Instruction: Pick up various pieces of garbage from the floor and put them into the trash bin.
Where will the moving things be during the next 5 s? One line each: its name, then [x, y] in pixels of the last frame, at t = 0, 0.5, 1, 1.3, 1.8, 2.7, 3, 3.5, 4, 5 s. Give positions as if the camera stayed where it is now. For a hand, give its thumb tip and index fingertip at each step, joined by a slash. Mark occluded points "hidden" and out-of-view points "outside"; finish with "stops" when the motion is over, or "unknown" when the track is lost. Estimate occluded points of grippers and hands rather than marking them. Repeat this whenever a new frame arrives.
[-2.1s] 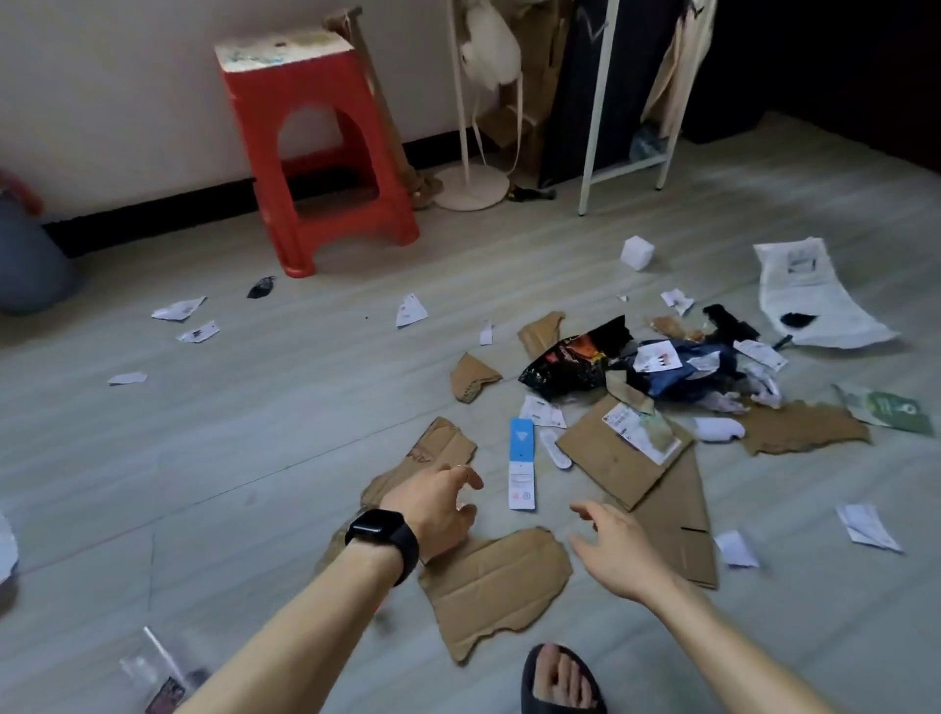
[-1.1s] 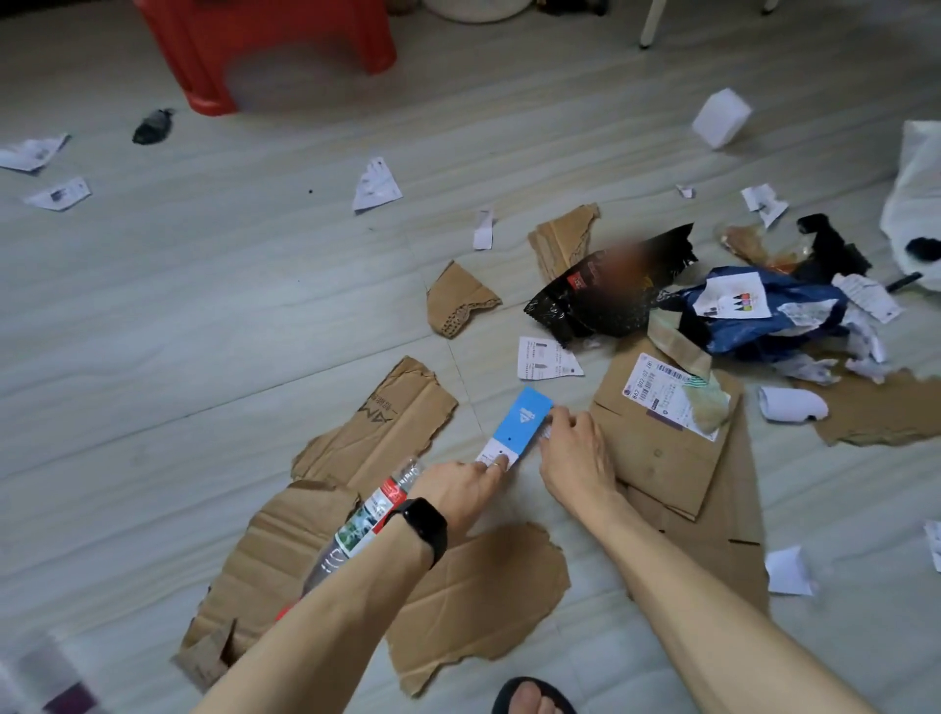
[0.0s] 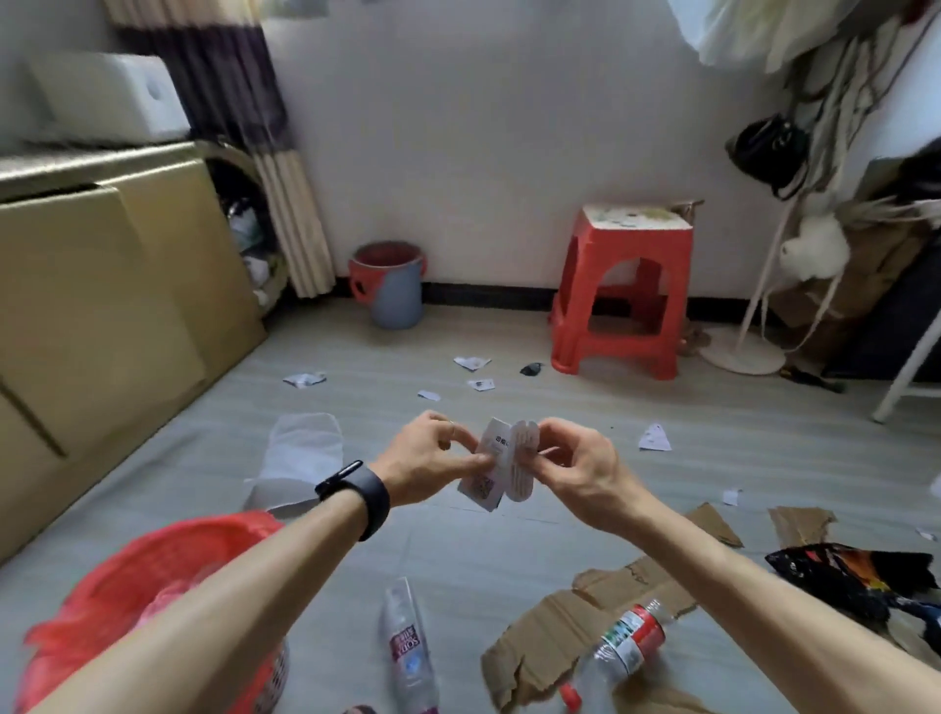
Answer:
blue and white card tag: [490, 462] [166, 566] [157, 688] stops
white oval paper strip: [522, 459] [273, 532] hidden hidden hidden hidden hidden hidden hidden hidden
white printed paper label: [771, 596] [771, 596] [771, 596] [771, 596] [771, 596] [771, 596] [746, 626] [754, 662] [736, 590] [176, 575]
strip of packing tape with black plastic: [921, 640] [921, 640] [921, 640] [921, 640] [921, 640] [921, 640] [862, 638] outside outside [268, 502]
flattened cardboard box with shipping label: [915, 636] [915, 636] [915, 636] [915, 636] [915, 636] [915, 636] [862, 678] outside outside hidden
left hand: [491, 458]/[484, 451] [159, 566]/[157, 564] [191, 602]/[192, 582] [409, 485]/[415, 463] [768, 604]/[777, 580] [772, 623]/[787, 590] [746, 625]/[744, 615] [761, 664]/[755, 662] [746, 595]/[740, 591] [185, 578]/[173, 594]
right hand: [517, 453]/[522, 460] [274, 518]/[273, 521] [287, 591]/[297, 550] [541, 510]/[540, 481] outside [872, 674]/[910, 661] [862, 708]/[851, 692] outside outside [326, 501]/[318, 502]

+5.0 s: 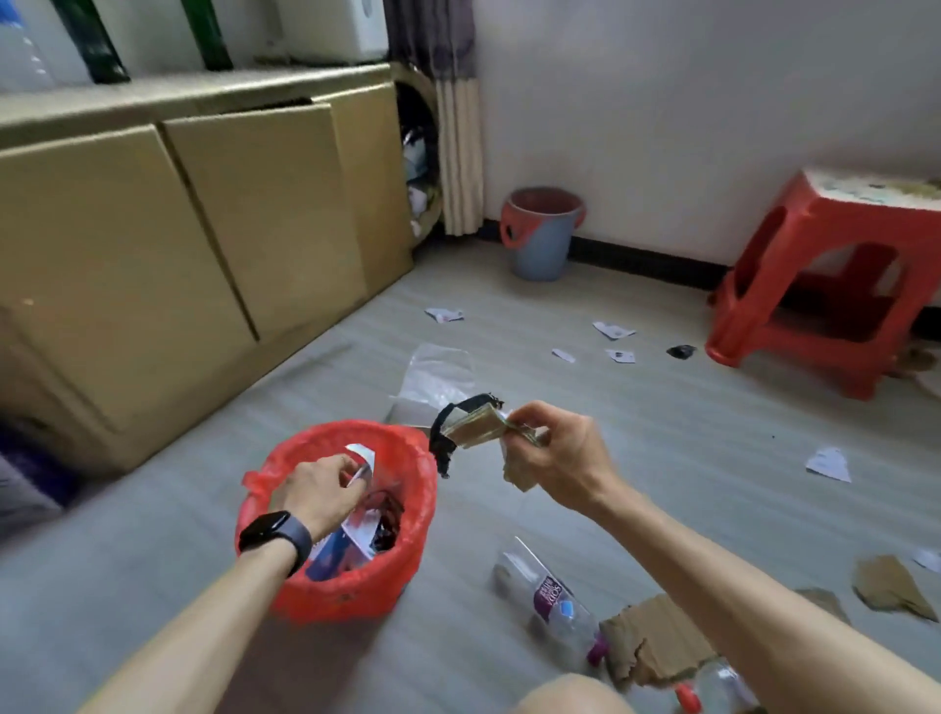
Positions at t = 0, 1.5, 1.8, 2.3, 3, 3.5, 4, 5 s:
translucent white plastic bag: [435, 380] [435, 380] [435, 380] [435, 380] [435, 380] [435, 380] [435, 380] [481, 404]
small narrow white paper scrap: [563, 355] [563, 355] [563, 355] [553, 354] [435, 327] [486, 344] hidden hidden
white wrapper scrap with colorful print: [444, 315] [444, 315] [444, 315] [444, 315] [436, 310] [483, 326] [597, 338] [573, 409]
left hand: [373, 469]/[358, 479] [478, 394]/[480, 380] [464, 403]/[458, 380] [465, 394]/[456, 365] [462, 399]/[453, 365] [459, 397]/[452, 367] [517, 408]/[512, 373] [509, 402]/[520, 393]
right hand: [516, 439]/[510, 439] [555, 411]/[558, 394] [547, 428]/[549, 417] [546, 362]/[555, 350] [443, 319]/[446, 326] [495, 343]/[497, 337] [604, 343]/[611, 355] [584, 425]/[586, 427]

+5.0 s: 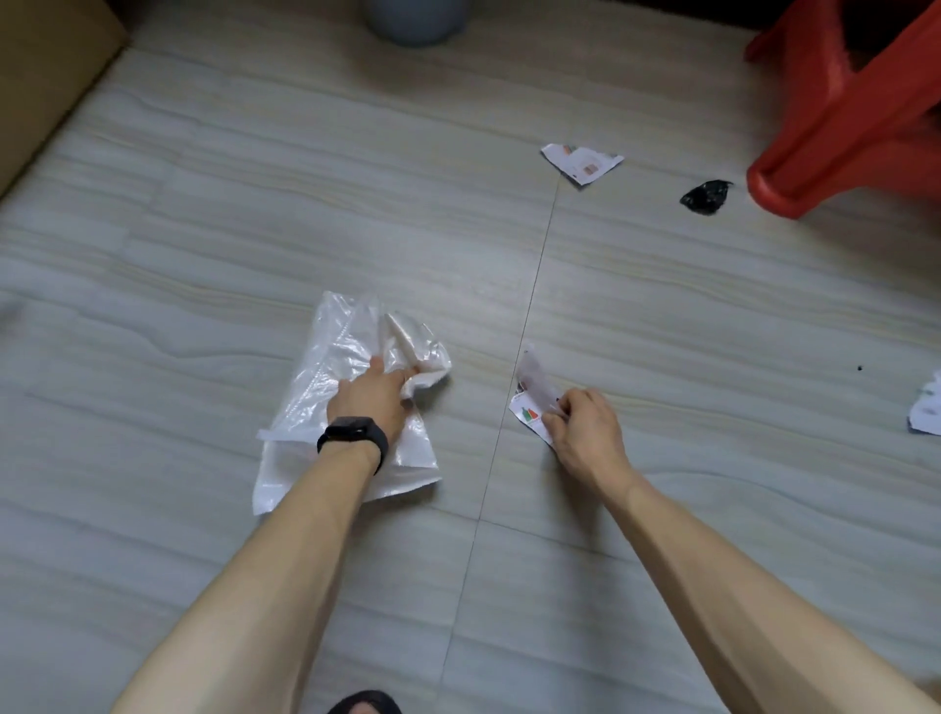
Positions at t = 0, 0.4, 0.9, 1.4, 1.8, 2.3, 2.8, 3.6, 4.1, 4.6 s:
translucent white plastic bag: [353, 397] [366, 467] outside outside hidden hidden hidden hidden hidden hidden
white wrapper scrap with colorful print: [534, 400] [510, 510] outside hidden hidden hidden hidden hidden hidden hidden
left hand: [404, 402]/[424, 369] [375, 466]/[390, 453] outside unknown
right hand: [554, 416]/[558, 420] [533, 503]/[531, 511] outside unknown

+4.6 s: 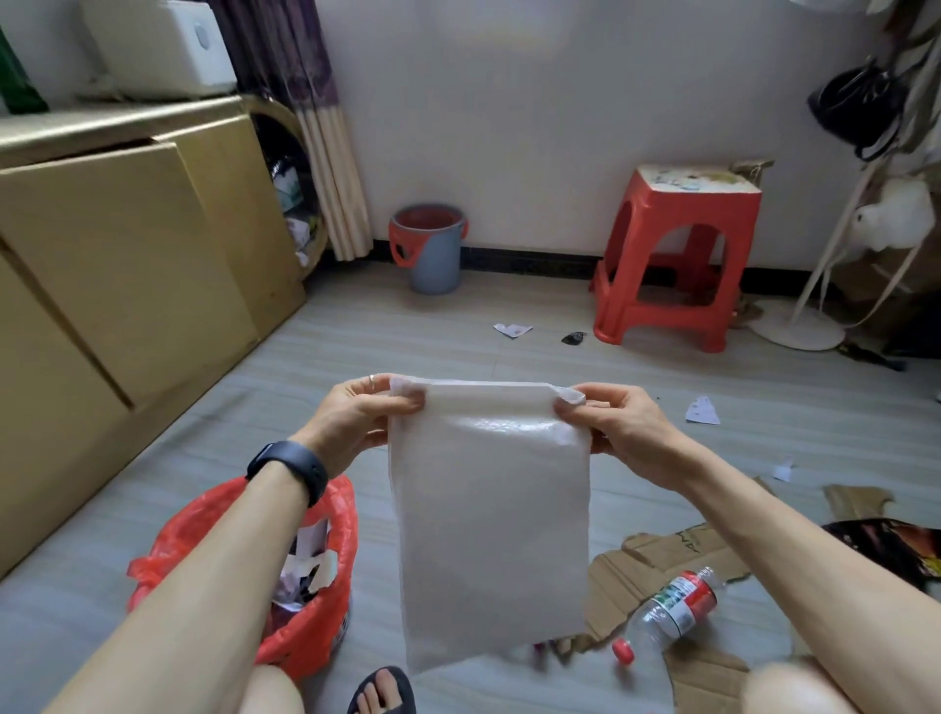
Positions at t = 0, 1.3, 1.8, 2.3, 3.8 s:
translucent white plastic bag: [493, 515] [509, 525] [497, 501] [496, 514] [464, 478]
left hand: [427, 407]/[425, 390] [427, 402]/[443, 414] [411, 411]/[413, 403] [426, 412]/[431, 413] [410, 416]/[403, 387]
right hand: [559, 409]/[548, 405] [571, 418]/[562, 405] [576, 414]/[562, 407] [561, 398]/[556, 410] [539, 407]/[545, 374]

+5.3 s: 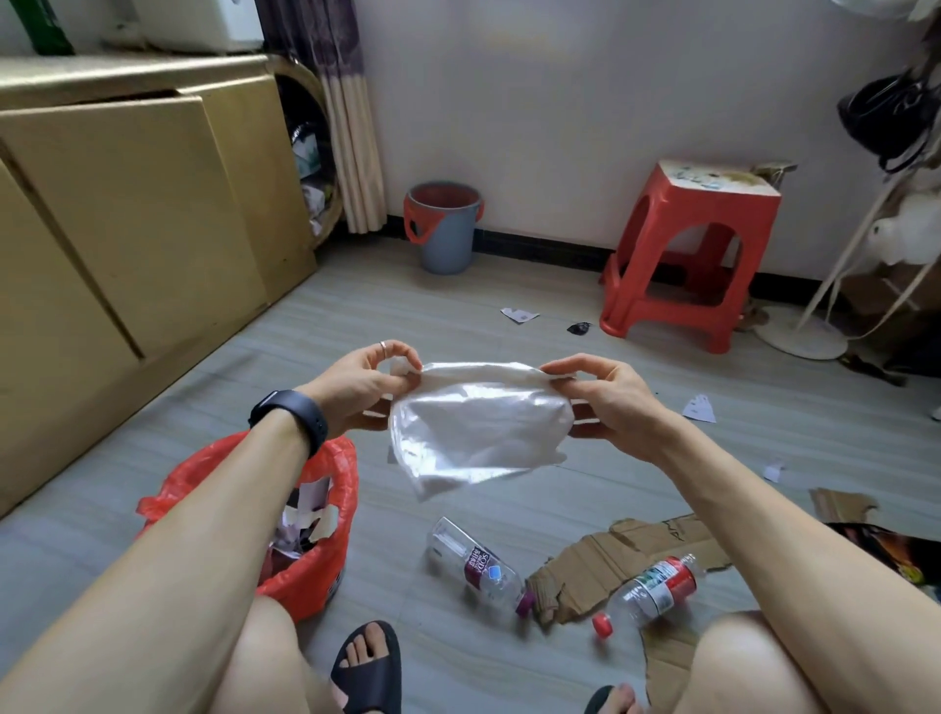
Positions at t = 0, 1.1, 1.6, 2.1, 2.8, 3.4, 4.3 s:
translucent white plastic bag: [479, 424] [479, 411] [468, 393] [470, 393] [455, 397] [380, 386] [262, 533]
left hand: [421, 386]/[421, 372] [416, 382]/[425, 374] [404, 389]/[416, 362] [409, 392]/[415, 367] [404, 395]/[410, 376] [330, 388]/[350, 382] [217, 585]/[223, 560]
right hand: [551, 387]/[539, 376] [566, 376]/[541, 370] [539, 379]/[530, 378] [549, 393]/[532, 371] [534, 396]/[519, 380] [447, 388]/[446, 374] [259, 576]/[268, 583]

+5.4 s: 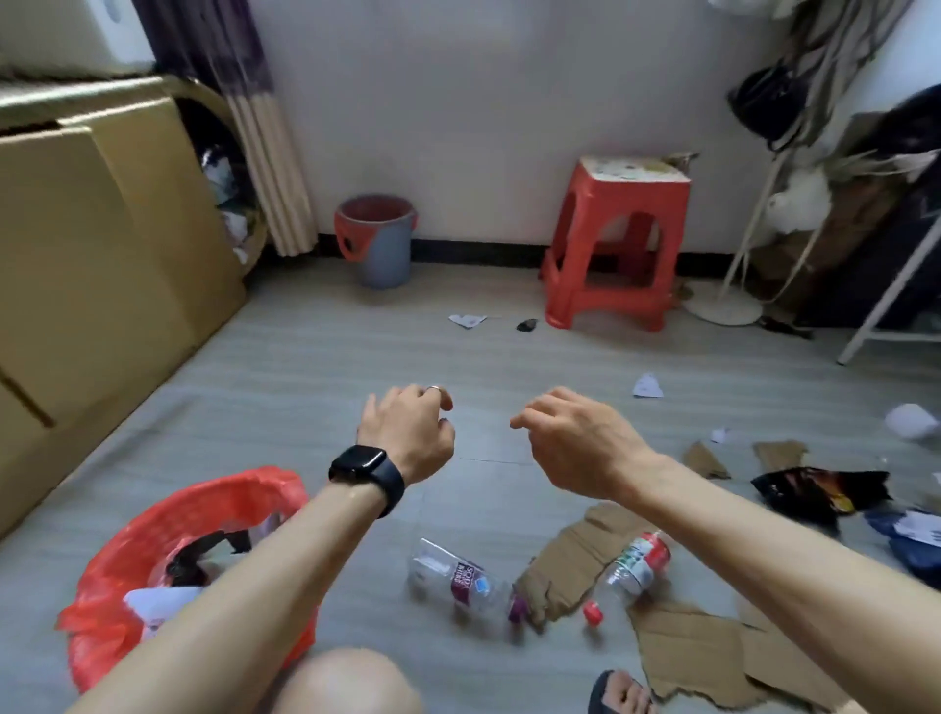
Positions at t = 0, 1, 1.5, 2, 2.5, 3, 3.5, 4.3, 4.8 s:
white wrapper scrap with red print: [468, 319] [468, 319] [468, 319] [468, 319] [468, 319] [468, 319] [468, 319] [503, 335] [536, 413]
small black plastic scrap: [526, 325] [526, 325] [526, 325] [526, 325] [526, 325] [526, 325] [526, 325] [508, 340] [536, 423]
triangular white paper scrap: [647, 387] [647, 387] [647, 387] [647, 387] [655, 385] [598, 398] [558, 376] [556, 376] [565, 388]
left hand: [442, 416]/[447, 402] [698, 487]/[696, 478] [639, 453]/[639, 443] [602, 421]/[583, 389] [599, 423]/[583, 388] [588, 420]/[579, 386] [524, 344]/[528, 328] [504, 341]/[500, 339] [523, 420]/[534, 416]
right hand: [539, 436]/[520, 430] [822, 565]/[806, 548] [731, 479]/[733, 466] [720, 435]/[727, 428] [656, 380]/[657, 384] [597, 398]/[602, 401] [560, 371]/[563, 372] [559, 372]/[562, 375] [567, 390]/[569, 395]

